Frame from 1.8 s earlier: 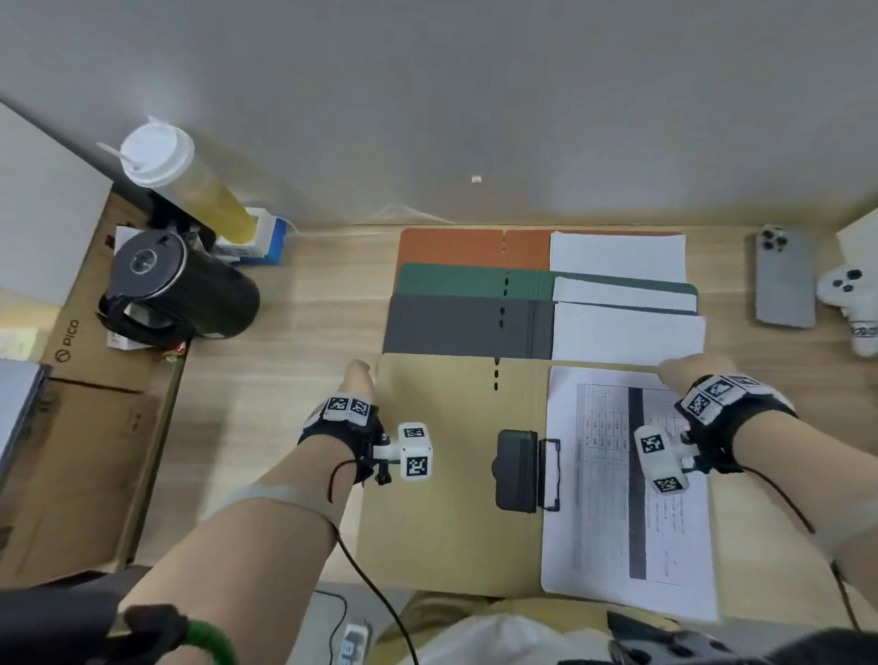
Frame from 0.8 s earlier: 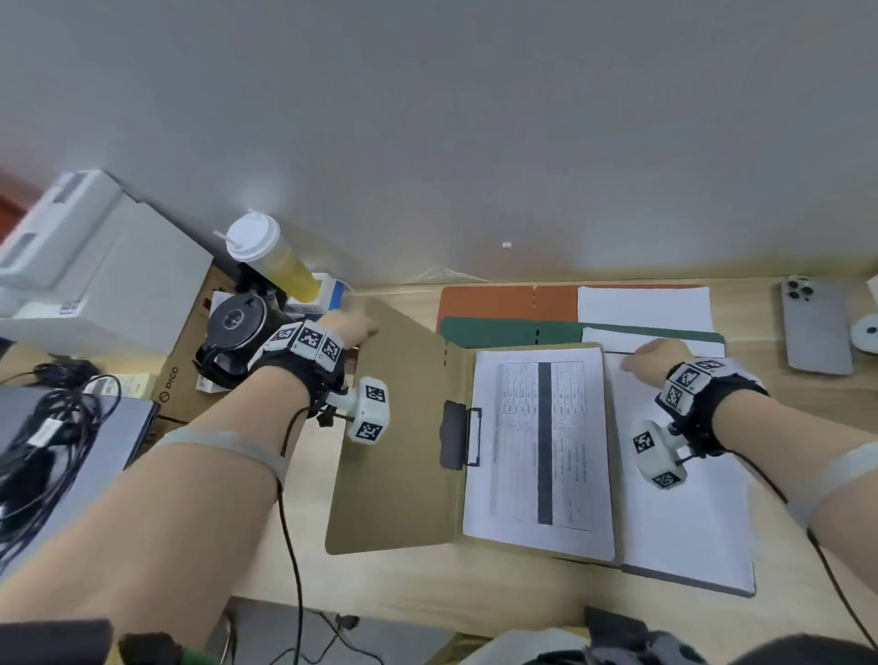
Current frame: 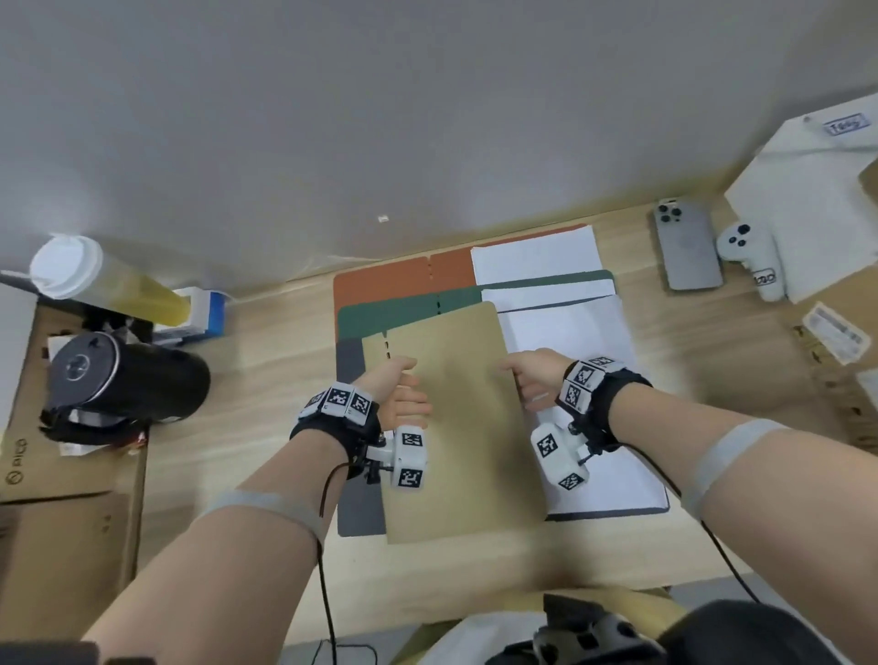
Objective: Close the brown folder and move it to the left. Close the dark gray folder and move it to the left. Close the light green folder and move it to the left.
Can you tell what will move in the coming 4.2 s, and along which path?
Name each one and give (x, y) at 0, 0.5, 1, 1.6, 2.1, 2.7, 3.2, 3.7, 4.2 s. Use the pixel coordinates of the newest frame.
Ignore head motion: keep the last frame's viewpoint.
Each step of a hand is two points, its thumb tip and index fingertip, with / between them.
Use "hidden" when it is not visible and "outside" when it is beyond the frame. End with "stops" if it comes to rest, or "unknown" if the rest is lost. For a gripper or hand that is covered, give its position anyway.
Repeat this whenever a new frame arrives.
light brown clip folder: (454, 422) (302, 470) (228, 512) (228, 509) (228, 509) (228, 509) (228, 509) hidden hidden
light green folder with dark gray inside: (549, 418) (549, 418) (549, 418) (508, 416) (437, 413) (483, 398) (423, 396) (285, 509) (235, 511)
left hand: (420, 366)/(425, 388) (306, 411)/(322, 422) (240, 457)/(256, 469) (314, 429)/(310, 444) (304, 388)/(303, 426) (438, 402)/(415, 408) (351, 394)/(335, 406) (205, 515)/(185, 531) (269, 429)/(278, 428)
right hand: (496, 370)/(505, 375) (378, 410)/(386, 415) (333, 430)/(347, 438) (415, 403)/(427, 407) (384, 371)/(390, 382) (523, 367)/(535, 375) (453, 373)/(454, 373) (309, 478)/(315, 486) (393, 404)/(393, 413)

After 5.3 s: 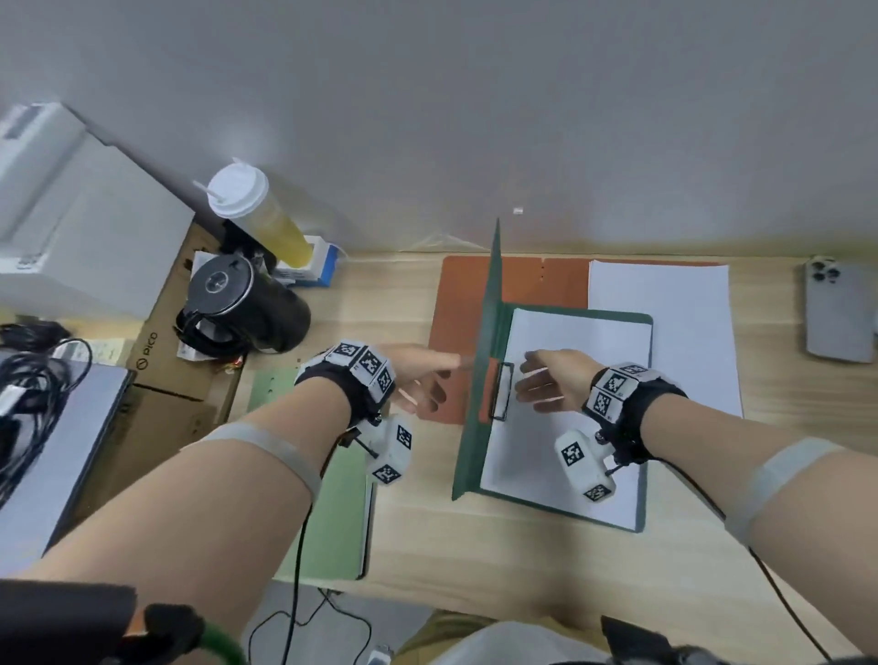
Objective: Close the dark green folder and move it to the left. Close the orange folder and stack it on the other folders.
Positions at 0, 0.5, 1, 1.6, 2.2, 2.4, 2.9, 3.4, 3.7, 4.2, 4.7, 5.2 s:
dark green clip folder: (542, 409) (570, 410) (516, 406) (312, 464) (312, 455) stops
orange clip folder: (584, 295) (584, 295) (584, 295) (584, 295) (584, 295) (584, 295) (568, 358) (567, 374) (586, 367) (573, 384) (431, 417) (332, 458)
left hand: (478, 361)/(451, 382) (557, 413)/(514, 406) (444, 391)/(437, 393) (263, 449)/(240, 461) (388, 379)/(385, 389) (428, 372)/(420, 379) (394, 379)/(400, 391) (516, 349)/(483, 356) (566, 379)/(518, 377) (517, 407)/(509, 407) (354, 421)/(347, 418) (273, 456)/(248, 478)
right hand: (525, 357)/(522, 373) (652, 375)/(654, 387) (592, 368)/(595, 372) (375, 422)/(378, 424) (516, 349)/(518, 347) (550, 350)/(546, 347) (530, 364)/(529, 374) (558, 329)/(550, 358) (691, 330)/(678, 356) (646, 377)/(654, 381) (488, 392)/(497, 396) (381, 427)/(388, 428)

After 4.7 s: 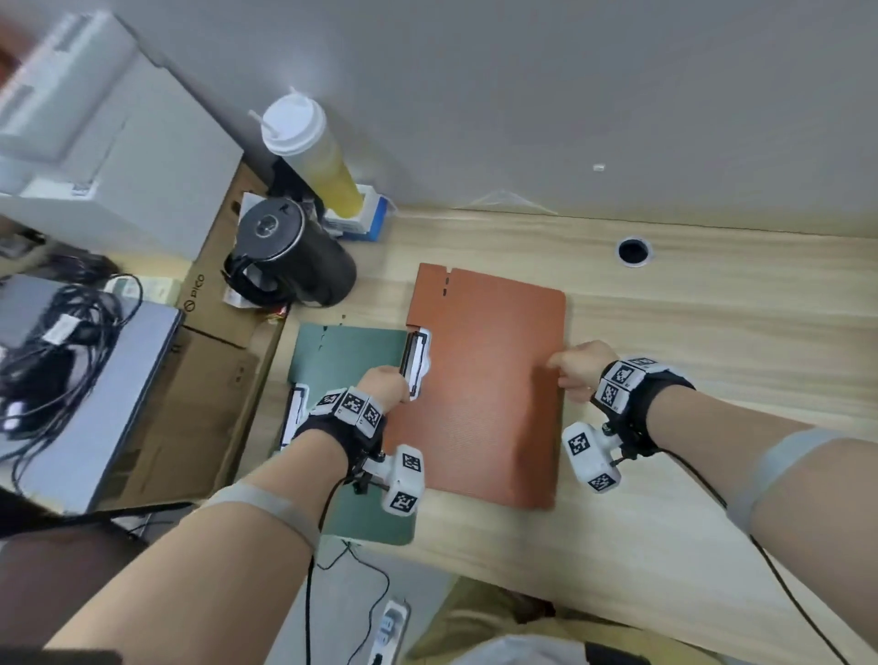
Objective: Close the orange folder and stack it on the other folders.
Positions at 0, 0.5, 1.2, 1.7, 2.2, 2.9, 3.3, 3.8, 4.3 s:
dark green clip folder: (343, 391) (343, 391) (491, 506) (569, 513) (657, 416) (693, 220) hidden hidden hidden
orange clip folder: (480, 387) (378, 418) (465, 400) (549, 396) (618, 296) (658, 293) (651, 290) (638, 352) (633, 335)
left hand: (403, 383)/(394, 379) (318, 411)/(291, 429) (428, 394)/(399, 406) (528, 382)/(502, 387) (587, 313)/(557, 302) (601, 315)/(579, 284) (611, 299)/(581, 308) (606, 328)/(593, 339) (594, 309)/(584, 318)
right hand: (549, 365)/(557, 371) (429, 392)/(437, 394) (503, 345)/(514, 346) (597, 341)/(626, 329) (710, 303)/(713, 275) (743, 320)/(760, 302) (726, 315)/(749, 281) (709, 350)/(724, 337) (697, 327)/(724, 317)

